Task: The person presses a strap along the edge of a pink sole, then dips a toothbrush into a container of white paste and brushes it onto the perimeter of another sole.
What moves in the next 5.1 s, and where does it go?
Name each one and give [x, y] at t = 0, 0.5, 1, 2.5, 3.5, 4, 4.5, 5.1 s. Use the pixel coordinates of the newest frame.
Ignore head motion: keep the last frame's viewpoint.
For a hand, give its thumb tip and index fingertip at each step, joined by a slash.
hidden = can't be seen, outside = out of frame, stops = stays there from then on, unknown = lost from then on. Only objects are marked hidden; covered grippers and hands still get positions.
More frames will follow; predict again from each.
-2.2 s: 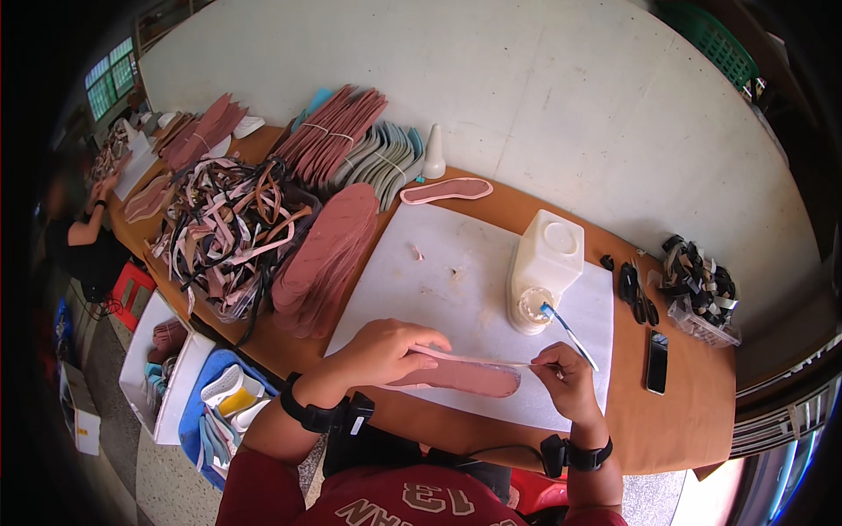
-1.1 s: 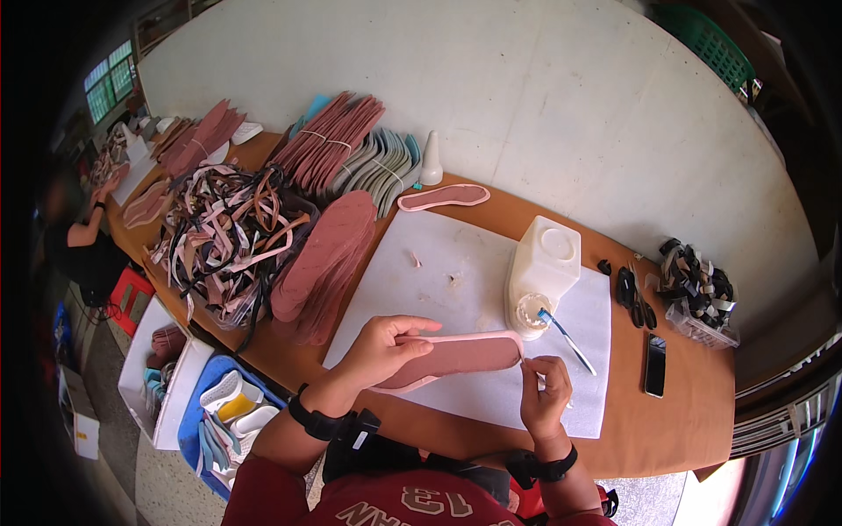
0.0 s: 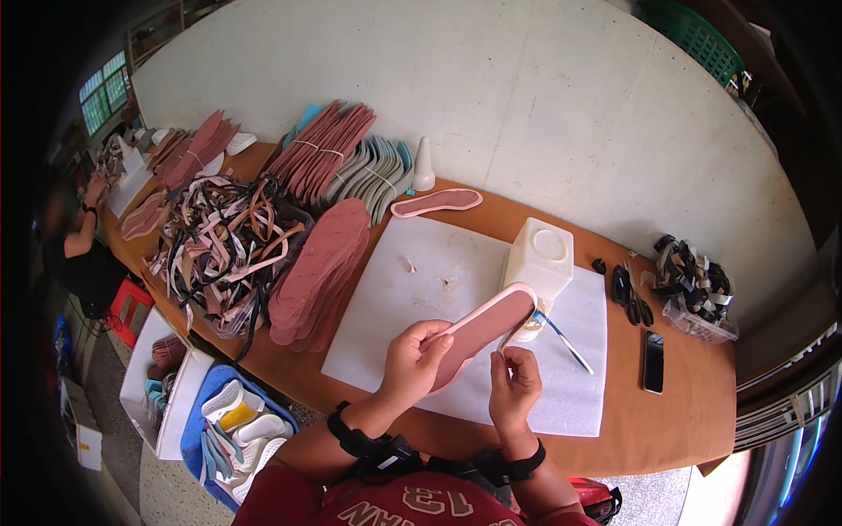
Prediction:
pink sole with pale edging: [474, 334] [479, 331] [479, 330] [469, 345] [466, 364] [466, 368] [479, 386] [484, 385]
pale pink edging strap: [514, 331] [507, 329] [499, 336] [482, 358] [486, 368] [492, 370] [490, 378] [488, 387]
left hand: [449, 338]/[448, 329] [453, 336]/[451, 328] [454, 333]/[451, 328] [473, 374]/[461, 337] [467, 393]/[464, 354] [463, 396]/[462, 357] [472, 394]/[476, 360] [467, 396]/[478, 354]
right hand: [496, 356]/[503, 354] [490, 355]/[491, 346] [480, 361]/[487, 354] [482, 368]/[483, 363] [500, 355]/[500, 351] [524, 334]/[528, 341] [482, 377]/[483, 375] [510, 374]/[508, 371]

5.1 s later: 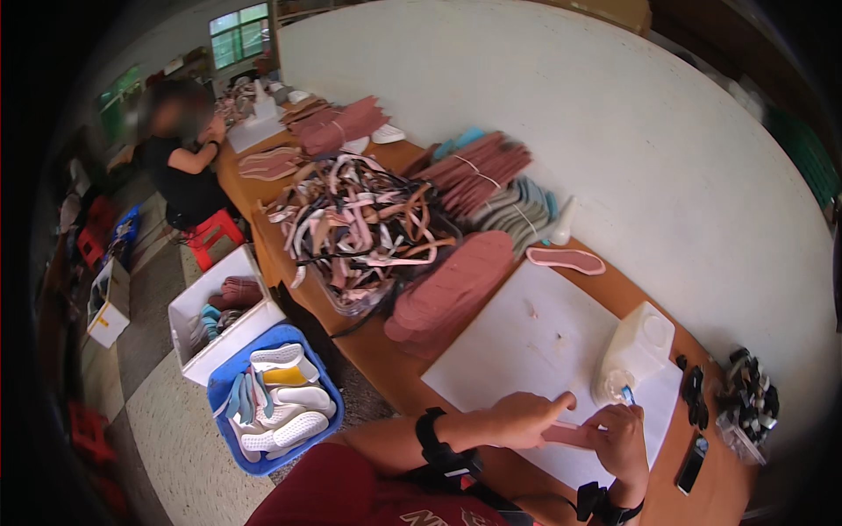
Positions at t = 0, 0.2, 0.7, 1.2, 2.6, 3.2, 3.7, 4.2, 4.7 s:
pink sole with pale edging: [563, 435] [555, 427] [566, 425] [566, 404] [564, 411] [568, 398] [591, 404] [580, 406] [573, 412]
pale pink edging strap: [566, 438] [565, 440] [581, 438] [574, 418] [578, 416] [591, 401] [574, 389] [568, 394] [562, 392]
left hand: [544, 440]/[568, 406] [540, 440]/[562, 402] [544, 441]/[560, 402] [561, 425]/[567, 389] [568, 406]/[574, 402] [560, 412]/[575, 388] [571, 418]/[576, 382] [564, 408]/[565, 398] [562, 398]/[563, 399]
right hand: [590, 432]/[589, 429] [598, 425]/[601, 424] [619, 413]/[612, 418] [571, 422]/[565, 420] [582, 419]/[585, 411] [610, 396]/[617, 391] [609, 396]/[613, 385] [627, 395]/[613, 380] [619, 389]/[606, 378]

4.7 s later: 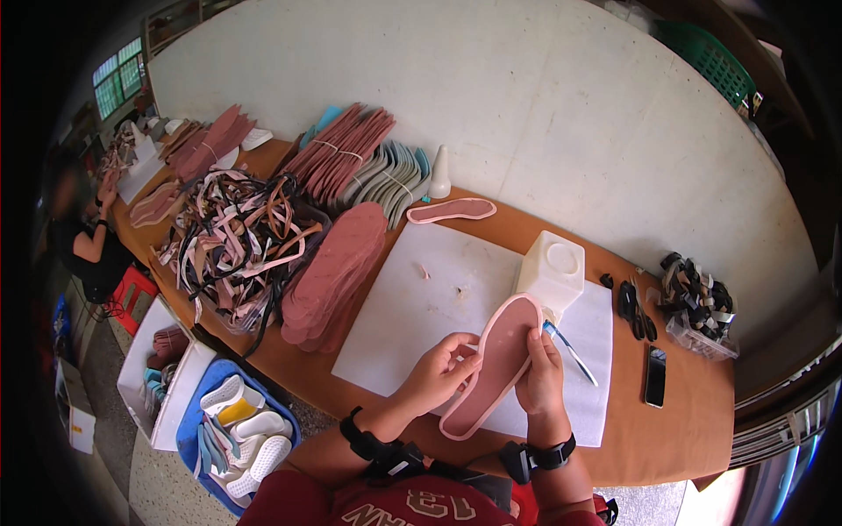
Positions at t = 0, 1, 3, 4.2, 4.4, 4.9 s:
pink sole with pale edging: [495, 366] [459, 335] [432, 292] [458, 223] stops
pale pink edging strap: [476, 348] [440, 323] [411, 295] [459, 211] stops
left hand: [477, 354]/[481, 355] [440, 325]/[442, 322] [420, 297]/[411, 289] [352, 319]/[346, 312] [326, 304]/[318, 297] [332, 300]/[315, 280]
right hand: [537, 330]/[520, 321] [478, 353]/[471, 349] [470, 371]/[463, 373] [446, 243]/[438, 244] [425, 276]/[420, 276] [454, 328]/[447, 328]

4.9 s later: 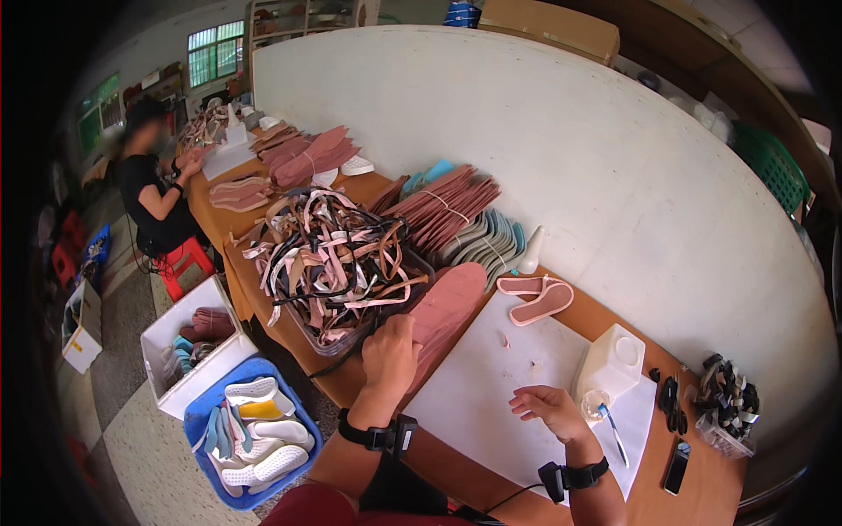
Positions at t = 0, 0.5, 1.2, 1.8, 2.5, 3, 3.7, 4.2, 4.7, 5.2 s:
pink sole with printed markings: hidden hidden hidden hidden hidden [501, 362] [519, 392] [512, 394] [584, 390] [603, 414]
plain pink sole: [437, 310] [439, 312] [435, 312] [434, 305] [510, 352] [496, 357] [514, 389] [493, 389] [487, 392] [423, 315]
left hand: [419, 347]/[410, 326] [418, 347]/[407, 318] [420, 343]/[403, 318] [423, 335]/[412, 328] [478, 401]/[468, 361] [509, 392]/[497, 354] [516, 436]/[509, 366] [490, 399]/[508, 367] [440, 381]/[474, 355] [390, 343]/[381, 309]
right hand: [525, 396]/[516, 395] [549, 413]/[541, 408] [570, 427]/[562, 421] [552, 430]/[543, 425] [512, 365]/[490, 351] [496, 409]/[502, 378] [515, 417]/[520, 390] [509, 428]/[521, 402] [616, 398]/[602, 392] [645, 407]/[629, 412]

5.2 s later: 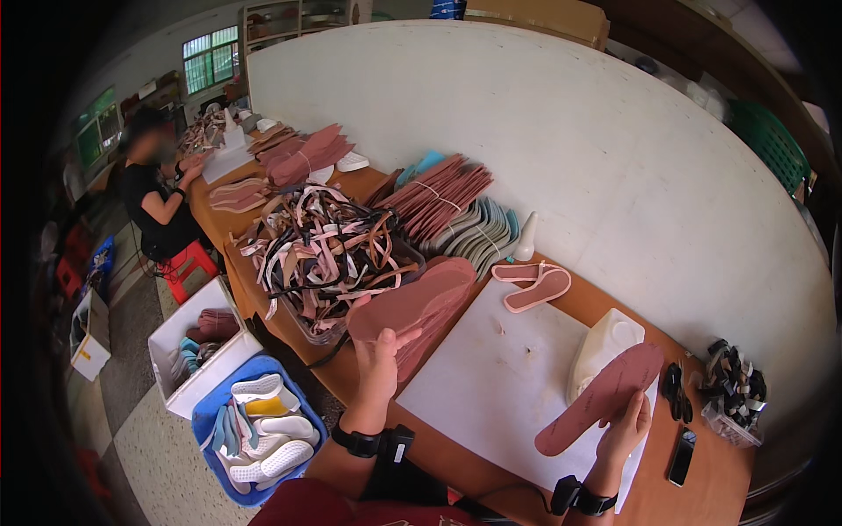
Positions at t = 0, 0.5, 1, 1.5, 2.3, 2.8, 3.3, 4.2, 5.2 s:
pink sole with printed markings: [600, 400] [590, 402] [577, 418] [553, 407] [540, 356] [409, 285] [307, 273] [171, 253] [317, 280]
plain pink sole: [410, 301] [443, 329] [403, 315] [416, 307] stops
left hand: [375, 328]/[369, 296] [485, 379]/[444, 293] [466, 295]/[447, 262] [551, 410]/[558, 390] [541, 346]/[549, 330] [401, 272]/[406, 249] [197, 191]/[217, 212] [181, 234]/[202, 219] [302, 271]/[317, 248]
right hand: [644, 392]/[627, 398] [633, 391]/[616, 398] [614, 404]/[597, 411] [591, 394]/[573, 394] [656, 489]/[666, 479] unknown

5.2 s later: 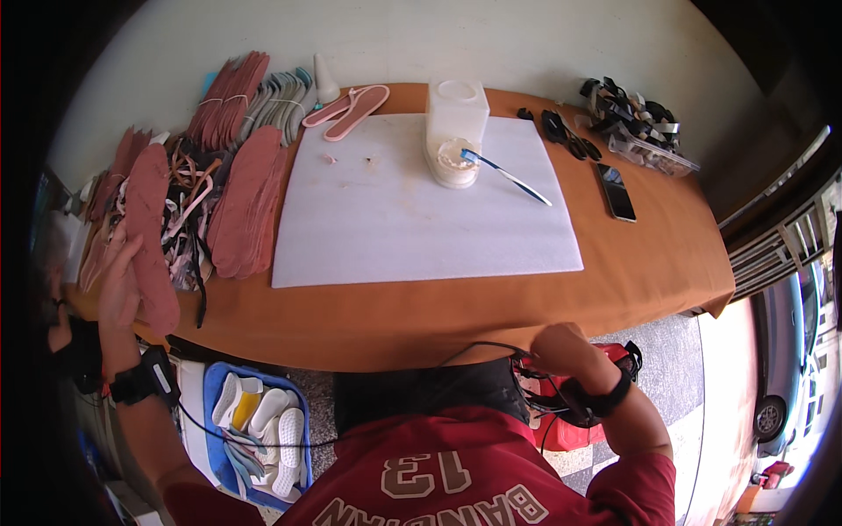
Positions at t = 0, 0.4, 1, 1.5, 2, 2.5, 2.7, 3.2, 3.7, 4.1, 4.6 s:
pink sole with printed markings: [149, 239] [156, 222] [133, 221] [299, 202] [405, 163] [412, 171] [403, 179] [402, 176] [384, 184] [380, 179] [381, 176]
blue and white toothbrush: [507, 175] [507, 175] [507, 175] [507, 175] [506, 177] [488, 151] [482, 154] [502, 157] [480, 161] [482, 159] [477, 165]
left hand: [131, 240]/[136, 214] [140, 218]/[144, 195] [117, 222]/[121, 196] [283, 198]/[282, 174] [399, 158]/[394, 151] [408, 171]/[402, 162] [399, 183]/[393, 173] [398, 182]/[393, 173] [376, 185]/[372, 168] [369, 176]/[372, 163] [378, 168]/[375, 165]
right hand: [526, 368]/[541, 362] [447, 374]/[455, 374] [463, 420]/[471, 408] [418, 388]/[402, 386] [532, 199]/[531, 180] [523, 166]/[516, 159] [516, 167]/[506, 161] [542, 176]/[532, 166] [496, 172]/[495, 173] [500, 175]/[498, 170] [495, 179]/[493, 175]

